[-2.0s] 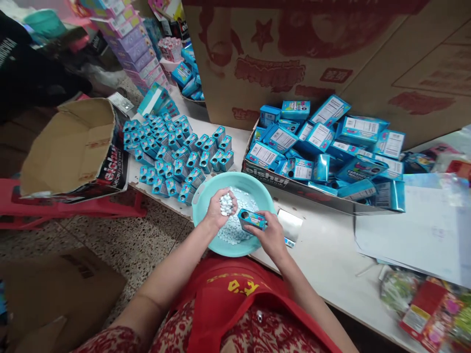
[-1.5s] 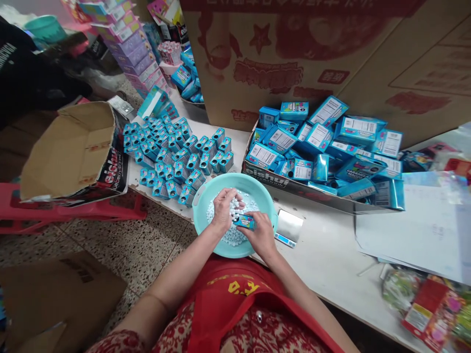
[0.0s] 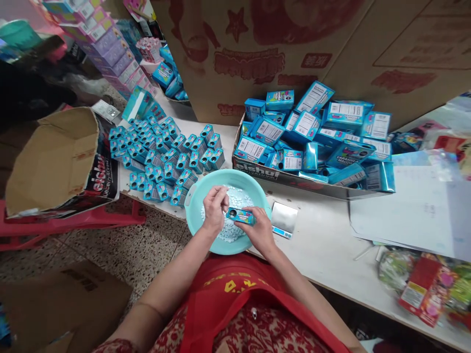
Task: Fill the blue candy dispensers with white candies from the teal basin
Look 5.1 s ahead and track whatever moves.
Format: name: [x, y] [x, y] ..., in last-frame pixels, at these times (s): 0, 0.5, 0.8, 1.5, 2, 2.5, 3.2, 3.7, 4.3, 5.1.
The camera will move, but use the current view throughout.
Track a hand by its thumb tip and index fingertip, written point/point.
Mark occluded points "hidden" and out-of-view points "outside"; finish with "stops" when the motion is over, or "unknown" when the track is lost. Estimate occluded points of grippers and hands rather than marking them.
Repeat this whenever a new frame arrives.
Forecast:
blue candy dispenser: [241, 216] [256, 207] [257, 206] [235, 216] [237, 217] [239, 218] [239, 218] [239, 217] [292, 210] [289, 210]
left hand: [226, 188]/[227, 192] [255, 227]/[253, 225] [235, 240]/[229, 238] [221, 194]/[221, 198] [225, 187]/[226, 195] [226, 184]/[227, 194] [232, 187]/[230, 195] [231, 185]/[230, 193] [218, 203]/[218, 197] [233, 231]/[230, 223]
right hand: [237, 219]/[242, 210] [252, 208]/[262, 203] [252, 208]/[261, 203] [230, 218]/[235, 211] [232, 218]/[237, 211] [234, 218]/[239, 210] [233, 218]/[238, 211] [233, 218]/[239, 210] [288, 211]/[300, 209] [235, 227]/[236, 219]

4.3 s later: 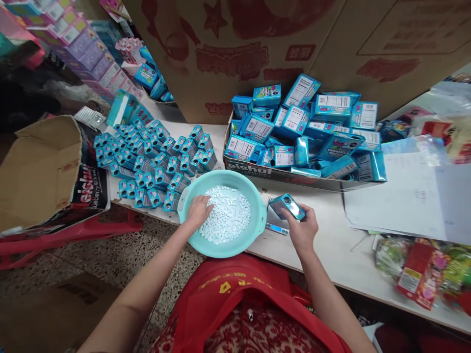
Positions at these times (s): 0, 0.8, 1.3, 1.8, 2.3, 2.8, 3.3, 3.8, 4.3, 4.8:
blue candy dispenser: hidden hidden hidden hidden [322, 144] [236, 211] [216, 227] [233, 218] [231, 215] [230, 213]
handful of white candies: hidden hidden hidden [238, 233] [221, 213] [220, 207] [221, 204] [214, 201] [220, 204] [219, 204]
left hand: [212, 206]/[213, 199] [230, 232]/[227, 225] unknown
right hand: [283, 209]/[295, 205] [231, 229]/[232, 221] [237, 226]/[232, 218] [256, 201]/[256, 193] [310, 147]/[320, 139] [232, 219]/[238, 207] [208, 246]/[216, 210] [229, 222]/[235, 211] [226, 218]/[230, 209] [225, 218]/[230, 208]

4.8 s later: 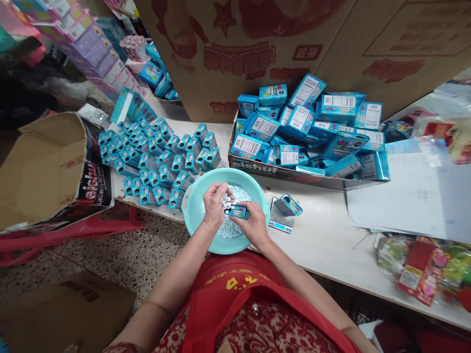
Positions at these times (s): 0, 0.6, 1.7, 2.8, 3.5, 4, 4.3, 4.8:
blue candy dispenser: [235, 211] [237, 211] [255, 199] [232, 214] [237, 214] [238, 215] [253, 217] [330, 226]
left hand: [226, 184]/[225, 190] [228, 187]/[233, 199] [255, 222]/[254, 223] [217, 187]/[218, 194] [220, 184]/[223, 196] [219, 184]/[224, 195] [222, 193]/[220, 198] [228, 227]/[227, 226]
right hand: [230, 216]/[235, 207] [231, 215]/[237, 205] [252, 201]/[261, 195] [227, 217]/[233, 210] [230, 217]/[236, 209] [231, 218]/[237, 209] [249, 223]/[257, 211] [331, 226]/[348, 226]

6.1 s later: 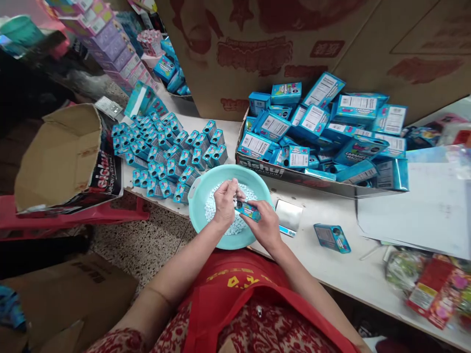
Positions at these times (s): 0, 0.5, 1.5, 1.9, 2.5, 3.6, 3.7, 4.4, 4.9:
blue candy dispenser: [247, 210] [252, 211] [296, 213] [296, 213] [296, 213] [296, 214] [296, 213] [253, 215] [255, 214]
left hand: [238, 178]/[237, 191] [231, 177]/[228, 186] [236, 216]/[235, 211] [238, 217]/[237, 212] [237, 218]/[237, 214] [230, 212]/[229, 213] [232, 210]/[231, 212] [239, 207]/[245, 211] [245, 205]/[252, 206]
right hand: [241, 213]/[246, 203] [247, 215]/[252, 206] [307, 231]/[313, 231] [253, 232]/[254, 233] [271, 228]/[267, 237] [300, 222]/[307, 210] [295, 218]/[304, 208] [251, 219]/[256, 212] [250, 219]/[256, 211]

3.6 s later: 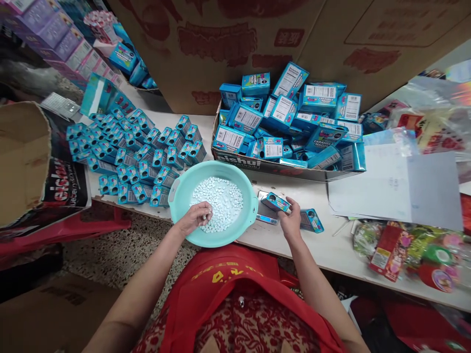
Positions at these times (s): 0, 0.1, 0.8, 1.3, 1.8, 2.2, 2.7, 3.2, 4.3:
blue candy dispenser: [276, 203] [276, 202] [234, 210] [236, 209] [279, 206] [278, 205] [278, 205] [280, 206] [235, 206]
left hand: [211, 210]/[211, 211] [213, 208]/[213, 210] [218, 205]/[225, 207] [224, 201]/[231, 201] [216, 226]/[218, 226] [220, 226]/[219, 225] [220, 225]/[221, 225] [221, 225]/[221, 225] [213, 195]/[221, 197]
right hand: [280, 211]/[286, 198] [275, 208]/[283, 197] [232, 214]/[237, 207] [231, 214]/[236, 206] [276, 207]/[285, 203] [294, 219]/[295, 214] [278, 228]/[283, 223] [276, 217]/[288, 212] [238, 213]/[242, 202]

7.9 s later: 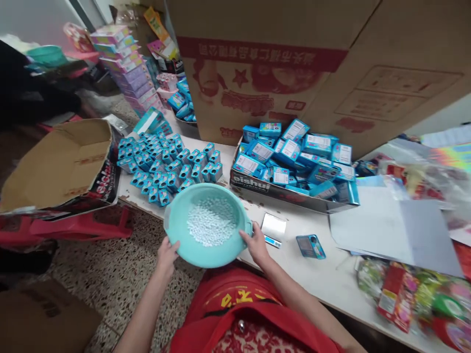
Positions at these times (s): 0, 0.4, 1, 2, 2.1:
teal plastic basin: [208, 225] [222, 220] [231, 216] stops
left hand: [184, 240]/[179, 236] [191, 241]/[186, 236] [206, 223]/[203, 214] [252, 224]/[249, 226] [247, 221]/[245, 222]
right hand: [245, 232]/[250, 231] [252, 224]/[256, 224] [260, 219]/[265, 219] [261, 217]/[263, 219] [268, 220]/[270, 218]

